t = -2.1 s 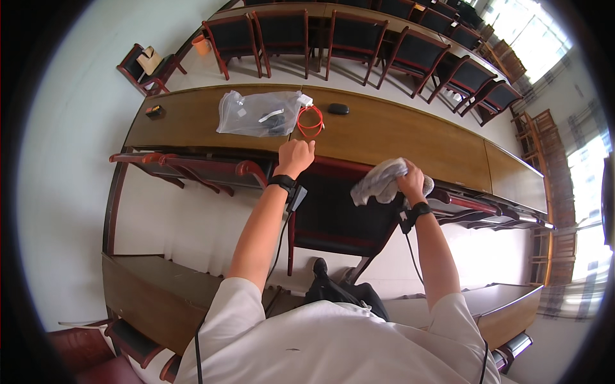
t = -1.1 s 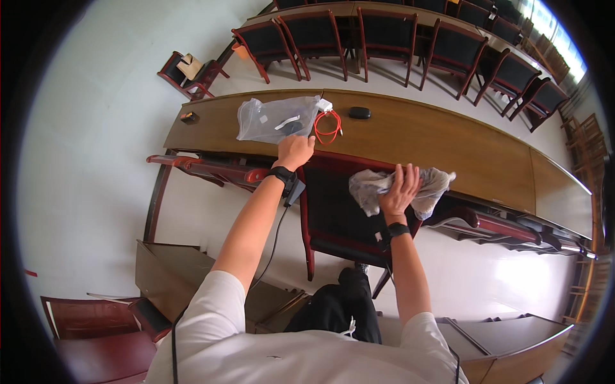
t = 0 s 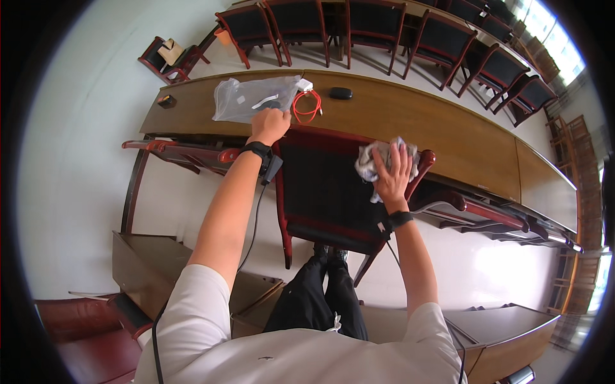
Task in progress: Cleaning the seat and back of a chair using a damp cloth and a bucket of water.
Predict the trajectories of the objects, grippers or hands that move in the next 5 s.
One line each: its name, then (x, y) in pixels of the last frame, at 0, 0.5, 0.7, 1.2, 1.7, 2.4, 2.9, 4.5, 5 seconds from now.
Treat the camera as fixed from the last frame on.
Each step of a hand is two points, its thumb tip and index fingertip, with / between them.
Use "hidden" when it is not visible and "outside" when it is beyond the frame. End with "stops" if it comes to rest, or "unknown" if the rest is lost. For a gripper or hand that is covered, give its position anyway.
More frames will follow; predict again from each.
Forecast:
gray-white cleaning cloth: (384, 163) (372, 205) (375, 171) (301, 176) (368, 159) (384, 195) (355, 237) (395, 127) (370, 242)
red wooden chair with black padding: (341, 187) (344, 173) (344, 168) (345, 166) (340, 161) (346, 161) (343, 161) (337, 168) (331, 162)
left hand: (288, 108)/(278, 119) (294, 97)/(285, 107) (296, 96)/(286, 105) (295, 96)/(285, 108) (297, 95)/(287, 106) (301, 88)/(292, 100) (299, 89)/(292, 97) (286, 87)/(273, 94) (276, 80)/(265, 87)
right hand: (382, 169)/(373, 149) (367, 210)/(360, 195) (368, 171)/(362, 159) (287, 181)/(282, 169) (368, 162)/(365, 146) (379, 195)/(373, 186) (358, 241)/(352, 234) (396, 146)/(406, 128) (375, 236)/(382, 233)

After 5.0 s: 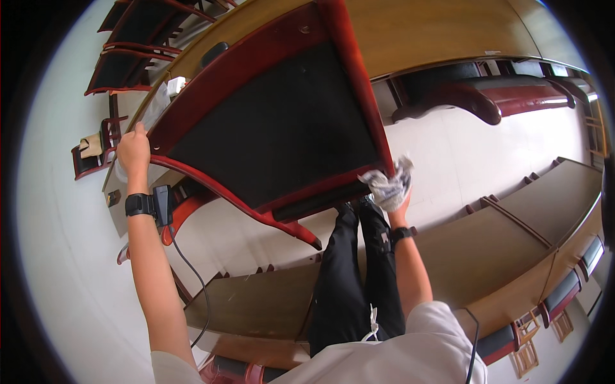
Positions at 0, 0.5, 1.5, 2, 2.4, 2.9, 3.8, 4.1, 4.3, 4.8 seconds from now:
gray-white cleaning cloth: (389, 186) (403, 190) (137, 266) (217, 288) (172, 308) (229, 274) (175, 236) (248, 248) (266, 243) (306, 255)
red wooden chair with black padding: (279, 130) (283, 123) (270, 234) (306, 266) (308, 235) (297, 234) (313, 182) (310, 159) (315, 139) (332, 104)
left hand: (138, 119)/(141, 130) (139, 116)/(142, 129) (165, 189)/(179, 192) (281, 234)/(232, 205) (207, 244)/(191, 243) (231, 222)/(245, 214) (202, 204)/(186, 212) (281, 208)/(252, 214) (310, 217)/(280, 218) (326, 232)/(319, 225)
right hand: (391, 176)/(398, 165) (404, 177)/(394, 171) (225, 203)/(182, 197) (291, 214)/(217, 179) (293, 197)/(254, 147) (289, 199)/(278, 169) (279, 128)/(279, 96) (271, 92)/(273, 56) (271, 61)/(274, 36) (283, 21)/(289, 0)

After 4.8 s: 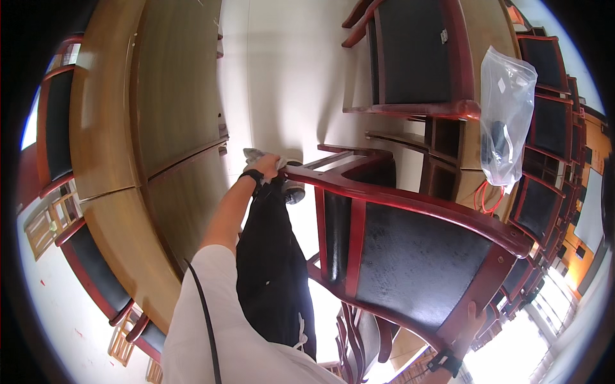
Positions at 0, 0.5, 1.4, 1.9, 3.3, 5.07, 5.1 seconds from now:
gray-white cleaning cloth: (261, 158) (424, 229) (84, 226) (103, 244) stops
red wooden chair with black padding: (413, 261) (418, 268) (411, 277) (384, 304) (345, 263) (383, 235) (384, 238)
left hand: (275, 170)/(282, 158) (386, 245)/(407, 234) (134, 182)/(125, 163) (332, 156)/(314, 118) (360, 213)/(350, 211) (255, 134)/(244, 123) (234, 138)/(221, 127)
right hand: (472, 300)/(477, 299) (469, 291)/(473, 290) (450, 284)/(454, 284) (411, 326)/(421, 312) (329, 316)/(313, 312) (396, 293)/(392, 294) (397, 295)/(393, 296)

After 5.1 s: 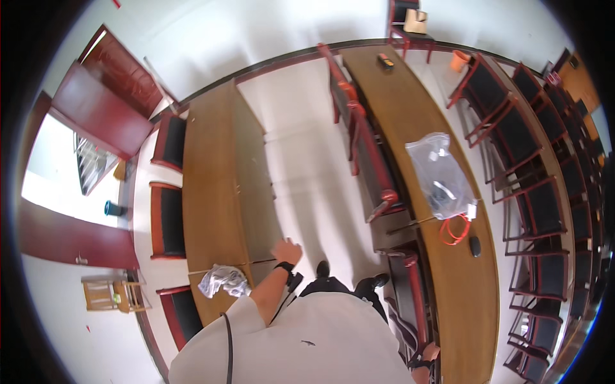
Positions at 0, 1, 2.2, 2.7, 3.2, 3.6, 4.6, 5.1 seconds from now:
gray-white cleaning cloth: (224, 281) (228, 247) (362, 177) (317, 255) (284, 307) (280, 312) (291, 294) (331, 272)
red wooden chair with black padding: (373, 163) (373, 163) (373, 163) (372, 166) (373, 168) (351, 166) (313, 182) (310, 184)
left hand: (294, 243)/(286, 239) (245, 247)/(238, 251) (372, 176)/(370, 187) (385, 148)/(372, 157) (380, 153)/(373, 150) (350, 157)/(347, 157) (298, 182)/(299, 187) (294, 177)/(293, 183)
right hand: (432, 337)/(431, 341) (404, 216)/(415, 209) (360, 211)/(378, 213) (284, 304)/(286, 307) (283, 311)/(288, 314) (283, 313)/(289, 313) (298, 302)/(303, 302) (339, 281)/(349, 281)

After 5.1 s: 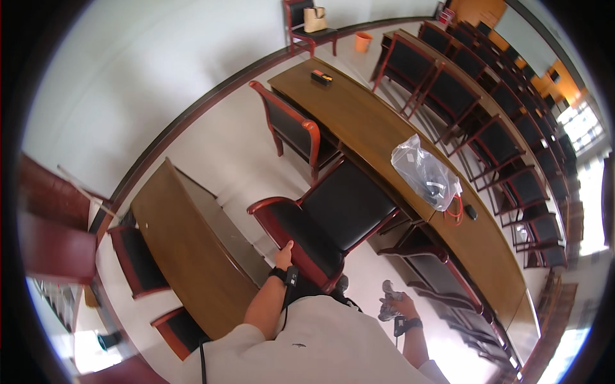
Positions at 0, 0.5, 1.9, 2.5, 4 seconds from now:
gray-white cleaning cloth: (390, 302) (397, 341) (385, 286) (378, 230) (375, 237)
red wooden chair with black padding: (309, 235) (311, 223) (281, 257) stops
left hand: (292, 238)/(290, 242) (311, 230)/(301, 232) (277, 274)/(263, 274) (267, 278)/(246, 278) (260, 292)/(241, 289)
right hand: (389, 301)/(394, 295) (396, 333)/(397, 329) (384, 282)/(387, 275) (374, 218)/(383, 211) (365, 234)/(379, 224)

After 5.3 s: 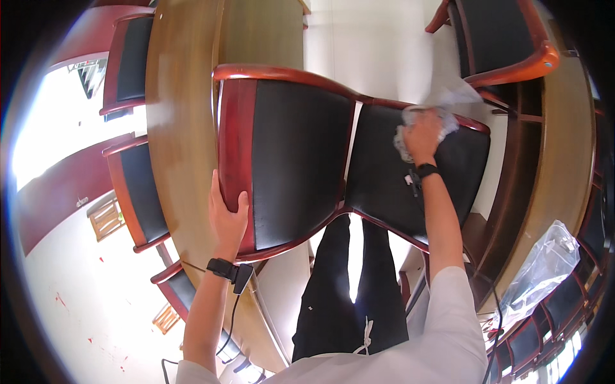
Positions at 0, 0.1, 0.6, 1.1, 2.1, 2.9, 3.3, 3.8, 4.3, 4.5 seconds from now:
gray-white cleaning cloth: (428, 125) (383, 133) (420, 265) (371, 279) (388, 257) hidden hidden hidden hidden hidden
red wooden chair with black padding: (296, 161) (293, 160) (258, 220) (420, 270) (485, 192) (556, 57) (556, 57) (556, 57) (556, 57) hidden
left hand: (242, 191)/(216, 170) (243, 190)/(217, 167) (261, 192)/(231, 174) (383, 224)/(357, 209) (253, 24)/(242, 10) outside outside unknown
right hand: (408, 128)/(418, 117) (380, 150)/(378, 134) (423, 249)/(430, 246) (326, 278)/(380, 244) (377, 239)/(410, 244) (418, 174)/(420, 185) (453, 131)/(448, 143) outside/(358, 2) unknown

